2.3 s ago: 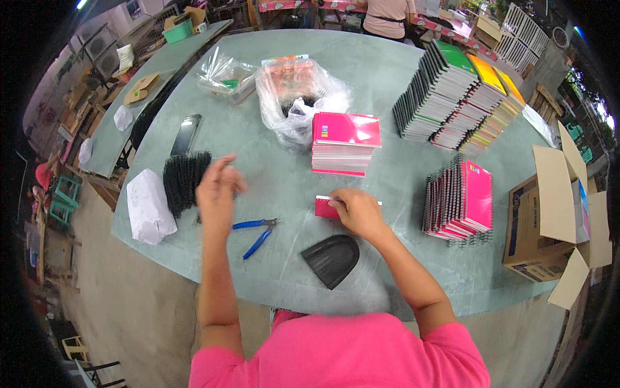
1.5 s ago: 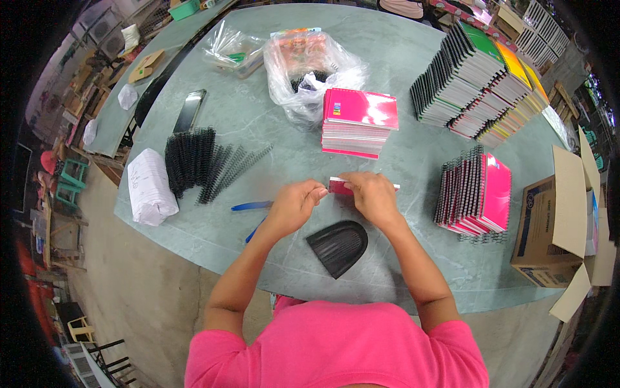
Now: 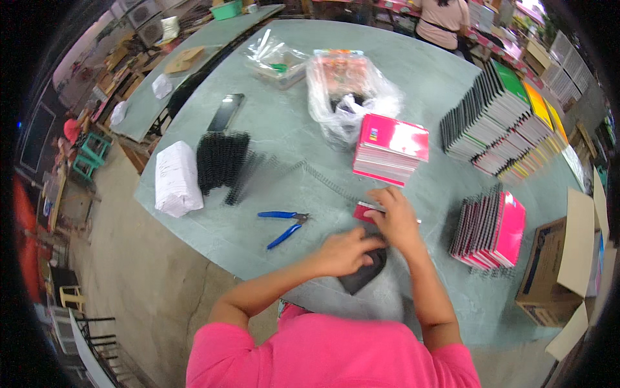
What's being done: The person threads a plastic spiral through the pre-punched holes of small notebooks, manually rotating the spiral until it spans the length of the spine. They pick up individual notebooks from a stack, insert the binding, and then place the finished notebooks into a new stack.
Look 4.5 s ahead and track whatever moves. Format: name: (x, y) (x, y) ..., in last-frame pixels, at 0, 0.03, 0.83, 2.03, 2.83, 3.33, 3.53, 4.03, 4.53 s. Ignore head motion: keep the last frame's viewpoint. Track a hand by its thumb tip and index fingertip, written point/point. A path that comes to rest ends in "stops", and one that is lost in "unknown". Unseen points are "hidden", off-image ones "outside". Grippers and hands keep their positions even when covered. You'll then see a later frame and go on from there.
small pink notebook: (378, 213) (379, 214) (384, 214) (385, 211) (369, 209) (369, 212) (443, 211) (510, 223) (513, 228)
small pink notebook: (394, 137) (394, 137) (394, 137) (394, 137) (394, 137) (394, 137) (394, 137) (394, 137) (416, 158)
black rubber pad: (363, 267) (363, 258) (364, 229) (365, 260) stops
black plastic spiral: (331, 185) (330, 184) (372, 196) (383, 202) (371, 200) (372, 209) (411, 213) (504, 222) (504, 222)
left hand: (370, 262)/(380, 241) (366, 250)/(374, 228) (365, 213)/(372, 199) (387, 225)/(389, 214) (400, 226)/(402, 220) (398, 226)/(400, 218) (400, 204)/(401, 186) (385, 185)/(387, 172) (379, 167)/(379, 156)
right hand: (372, 206)/(374, 196) (379, 210)/(381, 201) (387, 220)/(387, 211) (390, 219)/(386, 208) (387, 222)/(382, 221) (386, 224)/(380, 215) (451, 242)/(452, 216) (485, 247)/(504, 228) (449, 226)/(458, 209)

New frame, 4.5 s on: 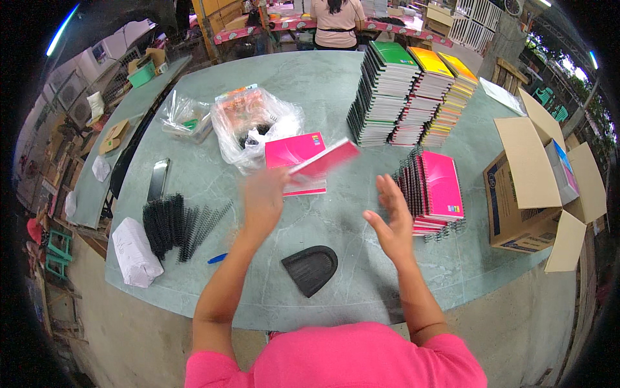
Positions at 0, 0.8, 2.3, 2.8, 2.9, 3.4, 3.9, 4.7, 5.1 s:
small pink notebook: (322, 163) (315, 222) (319, 221) (317, 220) (318, 222) (320, 220) (318, 224) (320, 223) (323, 221)
black rubber pad: (311, 270) (311, 270) (311, 270) (311, 270) (311, 270) (283, 225) (284, 225) (299, 224) (313, 233)
black plastic spiral: hidden hidden (277, 226) (279, 223) (278, 225) hidden hidden hidden (288, 210)
left hand: (290, 185)/(288, 174) (192, 240)/(186, 235) (280, 225)/(277, 219) (275, 224)/(272, 221) (276, 224)/(272, 220) (283, 236)/(277, 211) (278, 223)/(279, 203) (291, 221)/(291, 202) (303, 227)/(305, 210)
right hand: (370, 210)/(374, 192) (312, 223)/(314, 219) (296, 227)/(301, 221) (289, 226)/(288, 216) (288, 226)/(287, 216) (328, 219)/(328, 212) (323, 223)/(320, 215) (320, 229)/(317, 220) (320, 228)/(315, 220)

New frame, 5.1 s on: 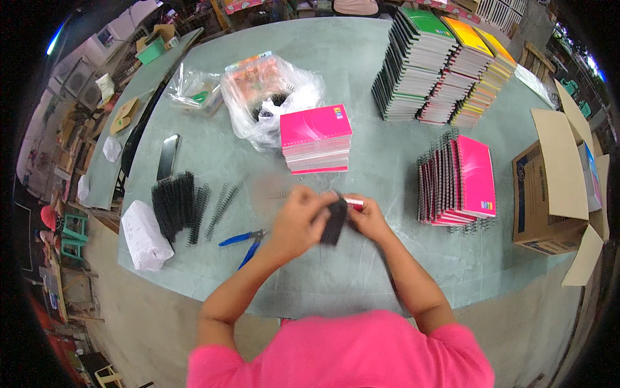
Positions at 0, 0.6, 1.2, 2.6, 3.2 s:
small pink notebook: (343, 203) (335, 206) (328, 203) (333, 203) (320, 207)
black rubber pad: (332, 219) (334, 226) (338, 257) (333, 245) (333, 245)
black plastic spiral: (305, 193) (308, 197) (315, 199) (329, 199) (314, 202)
left hand: (322, 213)/(324, 194) (328, 213)/(333, 196) (337, 255)/(340, 236) (340, 209)/(338, 195) (352, 212)/(354, 204)

